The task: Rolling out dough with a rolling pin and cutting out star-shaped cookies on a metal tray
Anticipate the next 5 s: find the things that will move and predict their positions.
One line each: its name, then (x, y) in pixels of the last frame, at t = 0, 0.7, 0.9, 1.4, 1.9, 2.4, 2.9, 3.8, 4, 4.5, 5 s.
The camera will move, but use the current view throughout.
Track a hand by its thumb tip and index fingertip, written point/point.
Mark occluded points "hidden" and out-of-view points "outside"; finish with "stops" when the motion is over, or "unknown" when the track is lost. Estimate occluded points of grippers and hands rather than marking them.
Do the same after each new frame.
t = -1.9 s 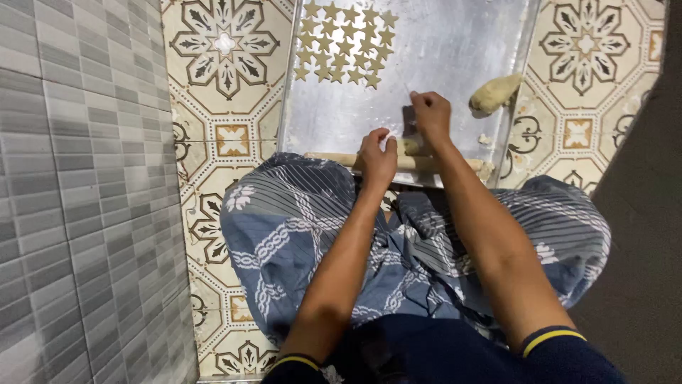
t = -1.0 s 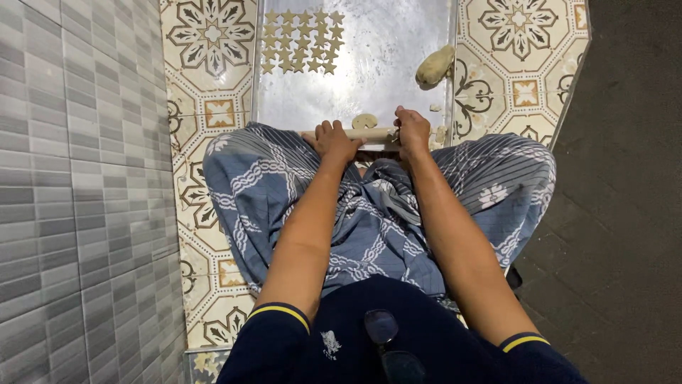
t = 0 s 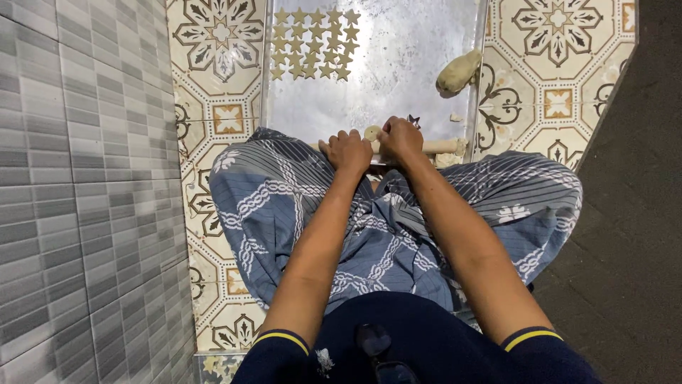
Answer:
small piece of dough: (373, 133) (376, 125) (375, 133) (373, 138) (376, 137) (379, 143) (375, 140) (377, 144) stops
left hand: (366, 141)/(356, 140) (371, 129)/(372, 121) (374, 130)/(371, 121) (369, 128)/(368, 124) (376, 128)/(375, 127) (375, 133)/(377, 131) (373, 130)/(379, 135) (376, 131)/(383, 138) (377, 132)/(382, 134) (381, 138)/(386, 134) (379, 135)/(388, 135)
right hand: (379, 134)/(388, 133) (374, 131)/(386, 117) (374, 136)/(377, 128) (371, 144)/(371, 132) (379, 137)/(383, 131) (376, 142)/(382, 128) (376, 144)/(375, 139) (380, 140)/(380, 133) stops

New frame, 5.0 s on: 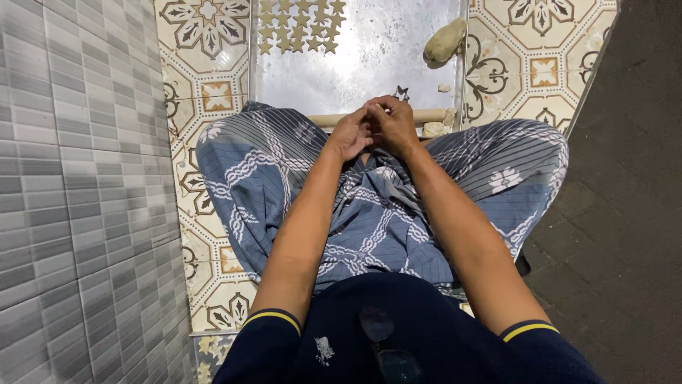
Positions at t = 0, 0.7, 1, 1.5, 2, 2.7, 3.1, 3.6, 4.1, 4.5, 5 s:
small piece of dough: (370, 108) (366, 107) (365, 105) (335, 102) (339, 104) (362, 92) (363, 85) (374, 77) (370, 77) (369, 82) (367, 88)
left hand: (369, 105)/(379, 104) (366, 103)/(368, 105) (364, 104)/(364, 99) (332, 101)/(324, 96) (334, 101)/(329, 96) (361, 90)/(356, 88) (365, 88)/(359, 85) (373, 80)/(370, 75) (367, 82)/(357, 62) (367, 80)/(363, 78) (362, 84)/(354, 71)
right hand: (369, 105)/(368, 102) (367, 108)/(368, 104) (366, 106)/(370, 99) (343, 130)/(343, 123) (350, 127)/(353, 128) (360, 99)/(362, 83) (367, 89)/(365, 75) (375, 76)/(377, 71) (369, 79)/(372, 69) (372, 82)/(370, 77) (365, 85)/(365, 77)

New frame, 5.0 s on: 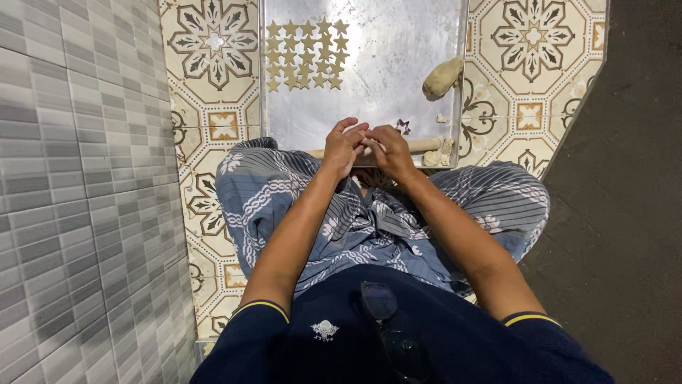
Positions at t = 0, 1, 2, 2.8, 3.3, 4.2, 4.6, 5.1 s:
small piece of dough: (367, 140) (366, 133) (373, 143) (383, 118) (380, 111) (376, 117) (381, 117) (373, 116)
left hand: (362, 134)/(355, 121) (368, 136)/(363, 126) (371, 142)/(368, 128) (383, 119)/(379, 97) (376, 105)/(379, 107) (370, 108)/(381, 108) (378, 112)/(388, 110) (373, 104)/(383, 125)
right hand: (365, 140)/(364, 133) (373, 133)/(372, 128) (372, 144)/(372, 140) (382, 121)/(381, 112) (379, 114)/(382, 109) (374, 119)/(377, 110) (374, 123)/(376, 113) (372, 125)/(374, 116)

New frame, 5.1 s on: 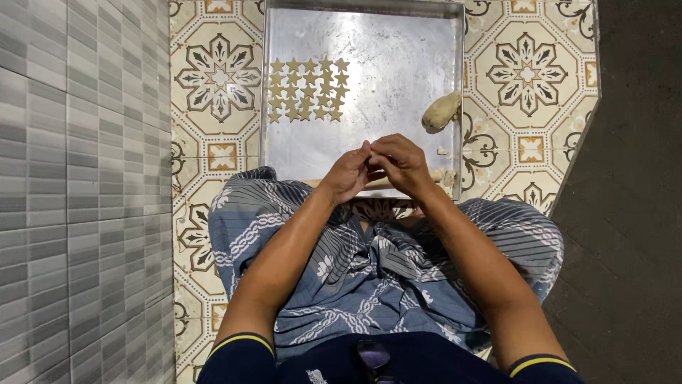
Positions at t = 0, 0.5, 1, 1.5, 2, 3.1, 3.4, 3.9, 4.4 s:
left hand: (369, 137)/(380, 158) (374, 138)/(390, 143) (380, 146)/(386, 155) (370, 141)/(382, 146) (376, 154)/(383, 159) (372, 141)/(383, 152) (382, 151)/(391, 154) (372, 143)/(384, 147) (379, 153)/(391, 149)

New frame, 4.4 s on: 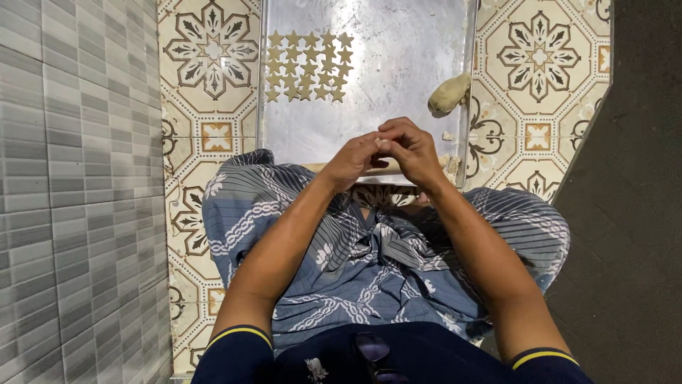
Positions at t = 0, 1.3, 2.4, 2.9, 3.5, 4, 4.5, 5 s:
left hand: (382, 140)/(394, 136) (381, 137)/(384, 148) (385, 138)/(392, 155) (379, 133)/(390, 142) (379, 135)/(392, 138) (389, 139)/(399, 145) (381, 135)/(385, 140) (379, 132)/(388, 130)
right hand: (379, 146)/(380, 138) (376, 145)/(382, 126) (379, 151)/(382, 146) (380, 144)/(384, 137) (382, 144)/(381, 128) (397, 134)/(393, 118) (381, 142)/(387, 134) (379, 143)/(382, 130)

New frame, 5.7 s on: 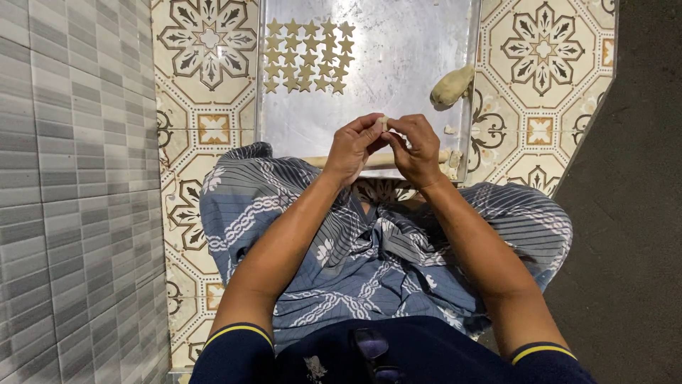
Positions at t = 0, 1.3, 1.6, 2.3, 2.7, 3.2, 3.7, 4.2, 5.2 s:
left hand: (380, 122)/(382, 116) (381, 127)/(383, 125) (381, 137)/(381, 115) (376, 126)/(385, 124) (376, 131)/(377, 114) (378, 125)/(381, 127) (379, 125)/(386, 120) (382, 136)/(388, 128) (382, 129)/(395, 128)

